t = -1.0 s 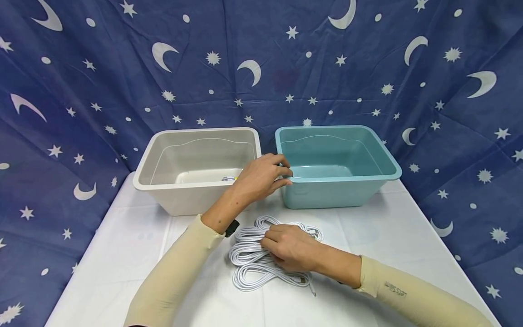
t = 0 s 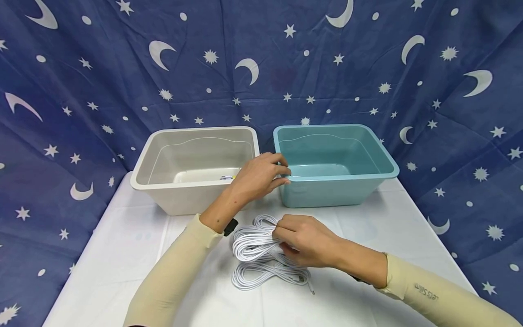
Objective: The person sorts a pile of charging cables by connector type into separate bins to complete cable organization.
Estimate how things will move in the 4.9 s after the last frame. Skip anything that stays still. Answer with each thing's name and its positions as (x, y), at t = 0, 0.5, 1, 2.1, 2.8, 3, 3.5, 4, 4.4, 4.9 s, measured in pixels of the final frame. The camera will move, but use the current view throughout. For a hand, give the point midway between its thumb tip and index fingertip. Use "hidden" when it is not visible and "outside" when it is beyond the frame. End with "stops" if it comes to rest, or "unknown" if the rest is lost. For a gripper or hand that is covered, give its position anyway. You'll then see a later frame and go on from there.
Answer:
coiled white charging cable: (272, 242) (286, 233) (298, 221) (325, 182) (329, 163) (325, 163) hidden hidden hidden hidden
right hand: (280, 242) (292, 231) (305, 216) (332, 181) (337, 162) (335, 161) (329, 167) (313, 184) (298, 201) (282, 220)

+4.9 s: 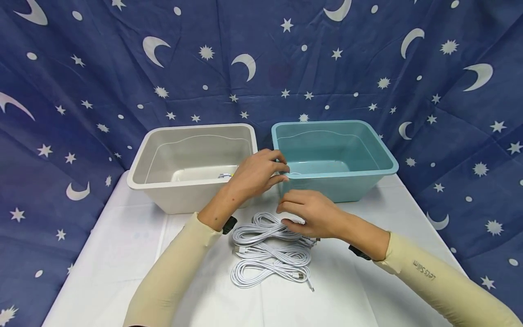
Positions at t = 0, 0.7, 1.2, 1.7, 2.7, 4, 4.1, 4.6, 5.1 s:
coiled white charging cable: (270, 233) (270, 233) (267, 232) (267, 232) (275, 225) (308, 180) (310, 177) (319, 166) (322, 163)
right hand: (280, 219) (267, 235) (266, 234) (267, 233) (281, 224) (315, 180) (317, 175) (324, 165) (328, 163)

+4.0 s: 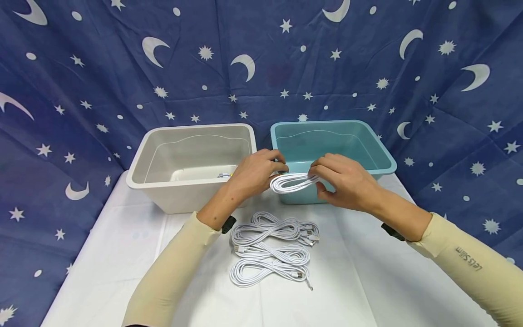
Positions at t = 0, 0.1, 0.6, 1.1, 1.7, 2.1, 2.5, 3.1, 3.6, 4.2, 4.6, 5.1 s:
coiled white charging cable: (306, 180) (309, 176) (318, 165) (321, 163) hidden hidden hidden hidden hidden hidden hidden hidden
right hand: (314, 179) (316, 175) (323, 165) (327, 162) (319, 174) (308, 188) (292, 208) (274, 225) (268, 231) stops

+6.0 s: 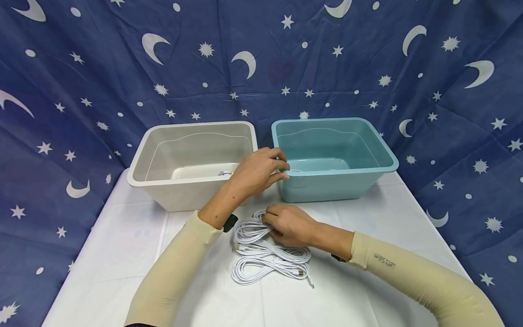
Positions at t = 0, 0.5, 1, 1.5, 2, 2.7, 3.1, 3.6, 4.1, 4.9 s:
coiled white charging cable: (269, 228) (273, 225) (279, 220) (287, 216) (294, 210) (307, 195) (317, 182) (325, 164) (329, 155) hidden
right hand: (267, 227) (272, 223) (280, 217) (288, 211) (295, 207) (309, 193) (319, 178) (328, 162) (330, 155) (325, 155)

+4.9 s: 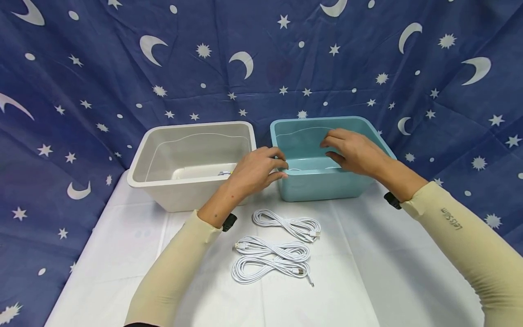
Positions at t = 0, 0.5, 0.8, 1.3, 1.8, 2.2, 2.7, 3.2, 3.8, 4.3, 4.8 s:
right hand: (323, 154) (319, 162) (315, 167) (309, 182) (300, 197) (292, 209) (284, 215) (282, 219) stops

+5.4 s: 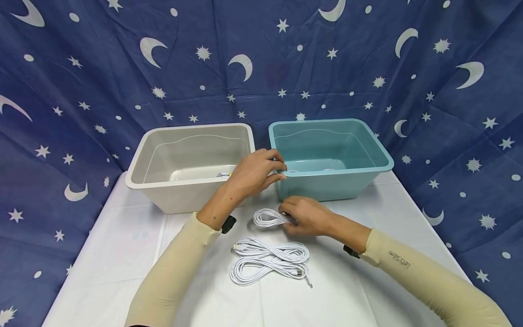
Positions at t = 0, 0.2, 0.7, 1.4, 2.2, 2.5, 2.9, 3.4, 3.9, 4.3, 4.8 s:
coiled white charging cable: (285, 220) (287, 219) (291, 219) (304, 207) (317, 169) (317, 162) (318, 159) hidden hidden hidden hidden
right hand: (282, 220) (284, 220) (289, 219) (303, 206) (317, 170) (317, 162) (317, 158) (317, 163) (315, 171) (311, 182) (299, 203)

